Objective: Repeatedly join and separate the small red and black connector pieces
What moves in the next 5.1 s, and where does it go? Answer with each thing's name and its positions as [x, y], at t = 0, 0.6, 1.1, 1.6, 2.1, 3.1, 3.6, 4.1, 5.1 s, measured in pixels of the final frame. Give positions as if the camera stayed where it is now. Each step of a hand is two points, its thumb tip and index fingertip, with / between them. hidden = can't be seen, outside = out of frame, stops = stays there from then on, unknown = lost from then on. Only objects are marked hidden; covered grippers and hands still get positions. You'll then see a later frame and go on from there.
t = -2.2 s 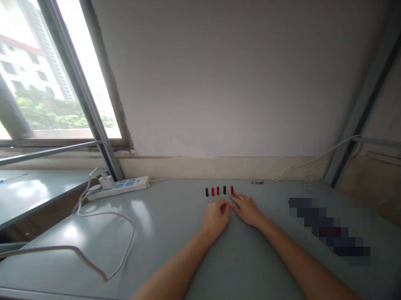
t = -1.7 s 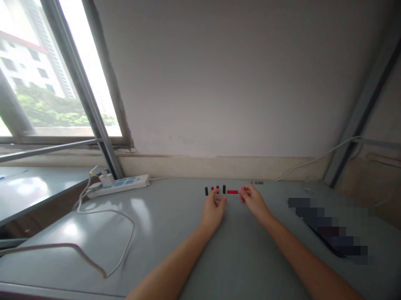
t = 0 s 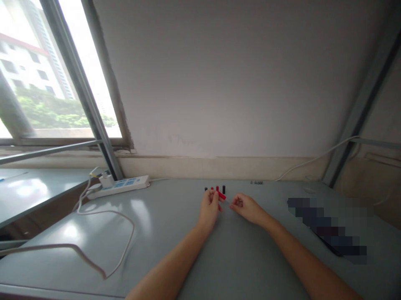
small red connector piece: [222, 196] [229, 205] [236, 192] [238, 187] stops
small black connector piece: [224, 190] [224, 190] [224, 190] [224, 190] [224, 190] [224, 190] [224, 191] [231, 205] [229, 203]
left hand: [219, 189]/[219, 194] [228, 199]/[227, 203] [228, 206]/[229, 203] [228, 208]/[231, 207] [229, 209]/[232, 208] [225, 207]/[228, 209] [225, 207]/[227, 209] [227, 203]/[228, 200] [223, 198]/[223, 204]
right hand: [230, 205]/[233, 206] [229, 204]/[230, 207] [235, 195]/[236, 197] [237, 188]/[238, 189] [239, 189]/[238, 190] [230, 201]/[231, 197] [224, 196]/[224, 195] [235, 208]/[234, 210] [237, 207]/[237, 207]

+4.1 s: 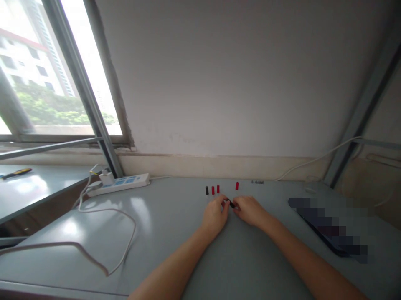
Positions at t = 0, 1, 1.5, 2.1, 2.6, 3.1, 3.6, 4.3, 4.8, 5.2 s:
small black connector piece: [232, 204] [230, 202] [226, 196] [230, 203] [233, 203] [238, 190] stops
left hand: [228, 202]/[229, 199] [224, 197]/[224, 203] [221, 195]/[222, 195] [227, 201]/[229, 200] [230, 203]/[231, 200] [230, 206]/[233, 206] stops
right hand: [236, 208]/[234, 209] [238, 207]/[237, 206] [236, 203]/[232, 202] [234, 206]/[231, 208] [233, 206]/[235, 209] [239, 192]/[239, 195] [238, 192]/[237, 194] [238, 191]/[238, 193] [240, 192]/[239, 193] [243, 193]/[241, 193]

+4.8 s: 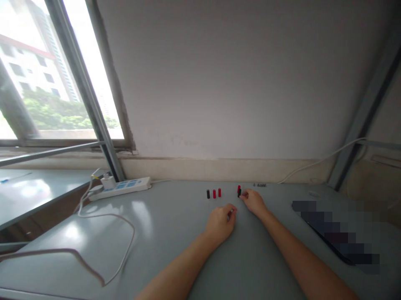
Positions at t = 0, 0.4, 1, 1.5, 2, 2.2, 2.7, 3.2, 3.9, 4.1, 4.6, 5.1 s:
small red connector piece: [219, 193] [219, 193] hidden hidden [228, 199] [228, 197] [227, 194] [230, 199] [229, 199] [228, 197] [232, 203] [236, 198]
left hand: [234, 211]/[237, 212] [233, 211]/[236, 210] [225, 205]/[217, 185] [220, 197]/[220, 185] [222, 197]/[226, 196] [222, 195]/[226, 194] [220, 193]/[225, 191] [224, 194]/[227, 197] [233, 200]/[231, 200] [232, 198]/[230, 199] [233, 206]/[233, 204] [237, 200]/[237, 198]
right hand: [241, 195]/[241, 196] [245, 196]/[243, 196] [243, 195]/[245, 196] [240, 196]/[242, 199] [233, 194]/[233, 201] [232, 192]/[234, 204] [231, 192]/[234, 198] [235, 201]/[233, 201] [234, 201]/[232, 201] [238, 204]/[237, 202] [247, 200]/[246, 199] [246, 199]/[246, 200]

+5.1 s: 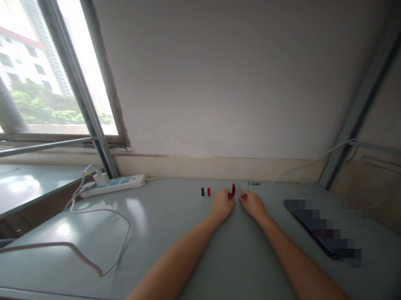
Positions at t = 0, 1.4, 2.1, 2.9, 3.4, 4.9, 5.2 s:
small red connector piece: [209, 192] hidden [213, 194] [220, 195] [222, 196] [233, 196] [233, 196]
left hand: [231, 198]/[232, 197] [213, 200]/[208, 184] [210, 192]/[213, 190] [216, 194]/[220, 192] [217, 191]/[220, 195] [233, 199]/[232, 199] [233, 200]/[232, 201]
right hand: [240, 197]/[241, 198] [240, 197]/[240, 198] [231, 198]/[231, 203] [227, 197]/[227, 194] [228, 199]/[226, 200] [240, 201]/[241, 202] [240, 201]/[241, 201]

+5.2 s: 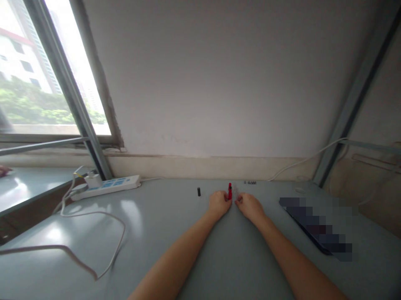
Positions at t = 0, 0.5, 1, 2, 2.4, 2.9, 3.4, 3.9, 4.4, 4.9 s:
small black connector piece: [199, 192] [200, 193] [202, 195] [213, 195] [212, 195] [213, 196] [217, 201] [225, 200] stops
left hand: [229, 200]/[229, 201] [206, 192]/[203, 179] [198, 194]/[204, 190] [211, 194]/[214, 192] [210, 190]/[211, 196] [217, 196]/[214, 196] [219, 201]/[217, 202] [227, 203]/[226, 204] [229, 208]/[228, 196] [228, 200]/[231, 200]
right hand: [237, 200]/[237, 201] [238, 204]/[240, 203] [227, 201]/[228, 205] [221, 196]/[223, 202] [222, 198]/[220, 197] [222, 201]/[222, 200] [238, 203]/[237, 201] [241, 206]/[239, 205] [237, 207]/[238, 206] [237, 207]/[236, 207]

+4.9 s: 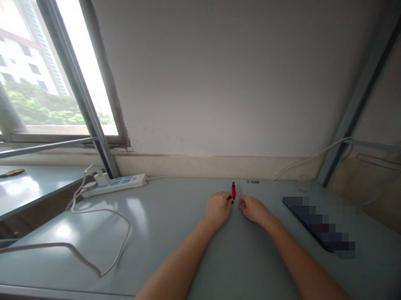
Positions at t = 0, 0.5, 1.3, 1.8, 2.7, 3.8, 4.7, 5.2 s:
small black connector piece: [230, 199] [227, 193] [231, 196] [223, 198] [204, 192] stops
left hand: [231, 199]/[234, 198] [230, 192]/[232, 190] [233, 195]/[234, 195] [229, 199]/[228, 198] [205, 196]/[204, 197] [207, 194]/[202, 190] [233, 203]/[235, 192] [226, 199]/[228, 199]
right hand: [240, 205]/[239, 206] [239, 203]/[237, 205] [234, 202]/[232, 198] [229, 202]/[226, 196] [231, 205]/[224, 204] [242, 201]/[244, 205] [239, 200]/[241, 198] [239, 198]/[241, 198]

